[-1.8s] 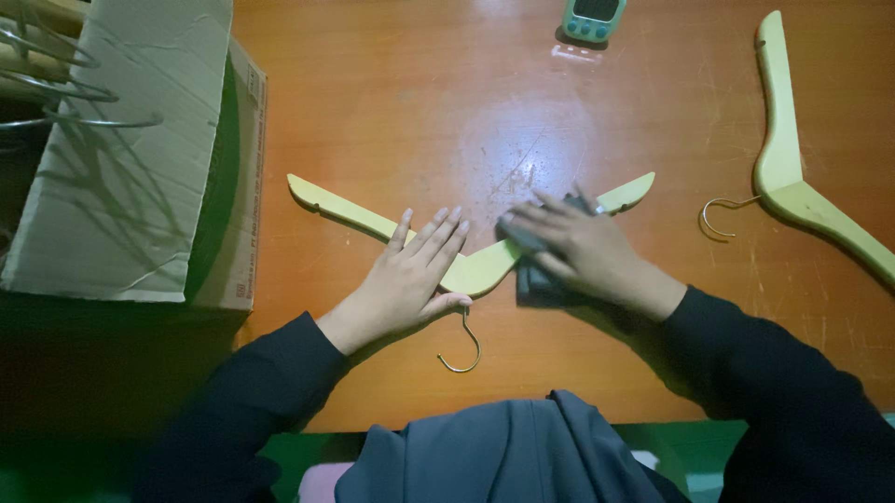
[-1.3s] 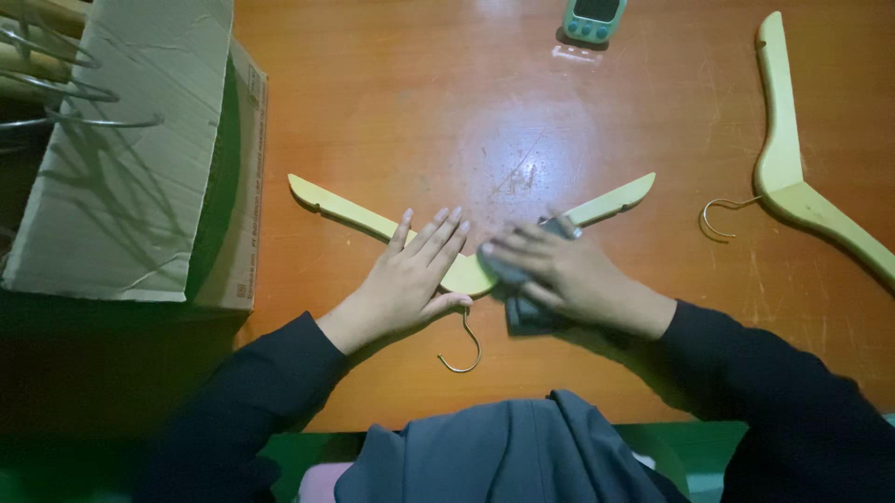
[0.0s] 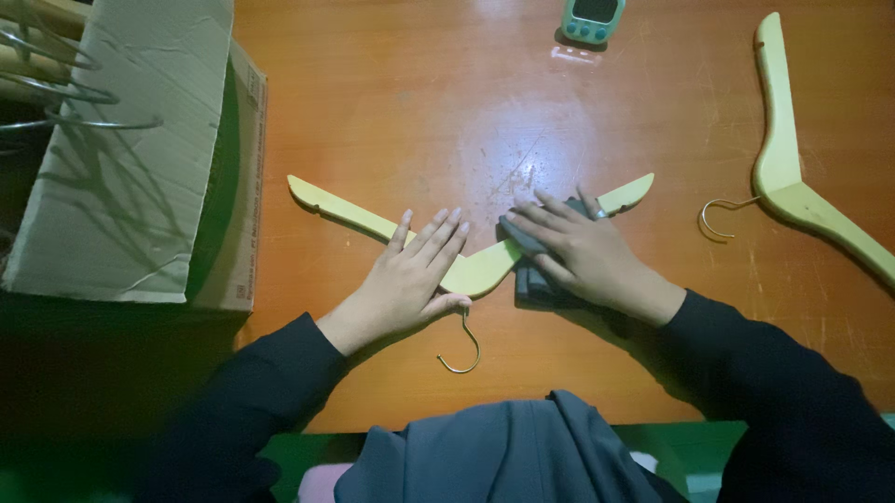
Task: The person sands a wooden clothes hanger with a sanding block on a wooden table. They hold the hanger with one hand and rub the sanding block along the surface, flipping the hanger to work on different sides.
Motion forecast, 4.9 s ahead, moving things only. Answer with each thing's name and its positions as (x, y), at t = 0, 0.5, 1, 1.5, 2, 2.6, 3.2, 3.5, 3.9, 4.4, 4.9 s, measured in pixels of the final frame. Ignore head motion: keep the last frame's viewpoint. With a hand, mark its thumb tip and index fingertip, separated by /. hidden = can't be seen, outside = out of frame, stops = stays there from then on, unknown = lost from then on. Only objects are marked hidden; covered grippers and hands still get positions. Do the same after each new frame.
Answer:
pale wooden clothes hanger: (470, 274) (469, 274) (470, 273) (470, 274) (469, 274) (470, 274) (481, 269) (490, 271) (532, 265) stops
dark grey sanding pad: (551, 253) (535, 270) (547, 255) (546, 256) (545, 256) (556, 251) (540, 266) (553, 257) (558, 264) (489, 268) (545, 263)
left hand: (471, 303)/(462, 228) (471, 303)/(462, 227) (471, 304)/(461, 227) (471, 305)/(460, 226) (470, 304)/(460, 227) (470, 303)/(461, 227) (477, 299)/(467, 224) (458, 279)/(445, 220) (487, 278)/(464, 224) (409, 259)/(394, 210) (422, 263)/(420, 222)
right hand: (531, 257)/(504, 215) (525, 277)/(492, 234) (532, 259)/(508, 216) (531, 260)/(508, 215) (530, 261)/(509, 216) (534, 256)/(520, 208) (524, 273)/(499, 224) (536, 258)/(518, 210) (543, 268)/(523, 219) (465, 280)/(436, 234) (526, 275)/(501, 240)

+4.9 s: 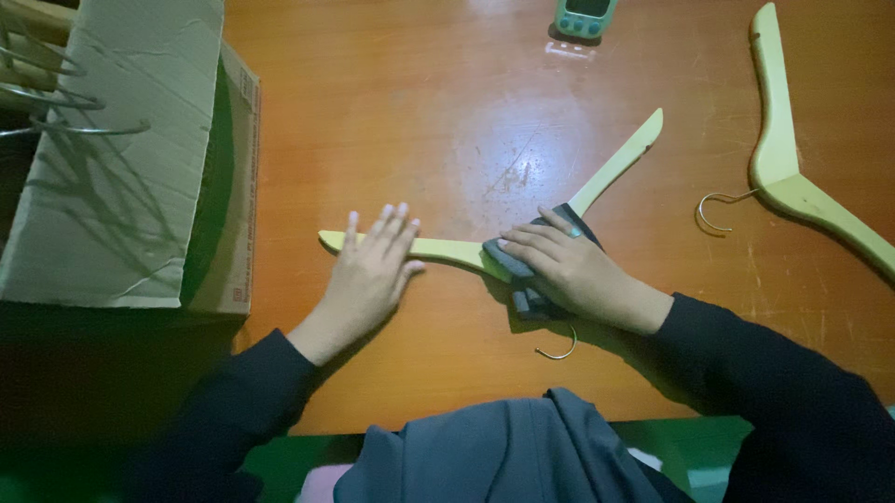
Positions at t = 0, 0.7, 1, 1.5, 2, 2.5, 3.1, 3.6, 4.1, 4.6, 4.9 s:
pale wooden clothes hanger: (531, 257) (500, 273) (474, 271) (472, 265) (462, 263) (470, 269) (489, 206) (474, 151) (469, 192) (480, 205) (481, 203)
dark grey sanding pad: (543, 261) (573, 226) (573, 238) (574, 242) (571, 249) (562, 252) (635, 170) (597, 119) (503, 206) (521, 225) (560, 212)
left hand: (419, 264)/(417, 222) (442, 264)/(452, 234) (419, 250)/(438, 227) (456, 287)/(451, 222) (487, 292)/(470, 233) (499, 294)/(477, 234) (521, 218)/(493, 218) (475, 107)/(514, 136) (463, 203)/(441, 162) (446, 240)/(453, 187) (454, 230)/(464, 186)
right hand: (524, 273)/(498, 239) (554, 234)/(534, 207) (548, 259)/(527, 219) (553, 293)/(528, 225) (551, 305)/(522, 235) (527, 273)/(513, 229) (576, 185)/(589, 160) (552, 123)/(563, 76) (476, 207)/(462, 166) (495, 232)/(475, 192) (529, 218)/(515, 170)

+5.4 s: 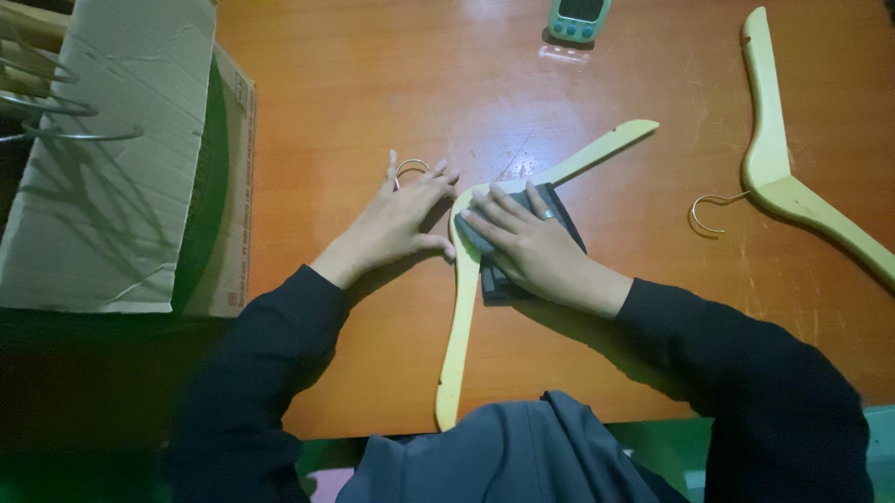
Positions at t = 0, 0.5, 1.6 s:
pale wooden clothes hanger: (473, 205) (443, 209) (445, 225)
dark grey sanding pad: (522, 242) (497, 224) (522, 249)
left hand: (455, 261)/(453, 195) (433, 251)/(411, 188) (449, 265)/(410, 218)
right hand: (490, 254)/(466, 213) (464, 233)/(442, 193) (465, 271)/(458, 226)

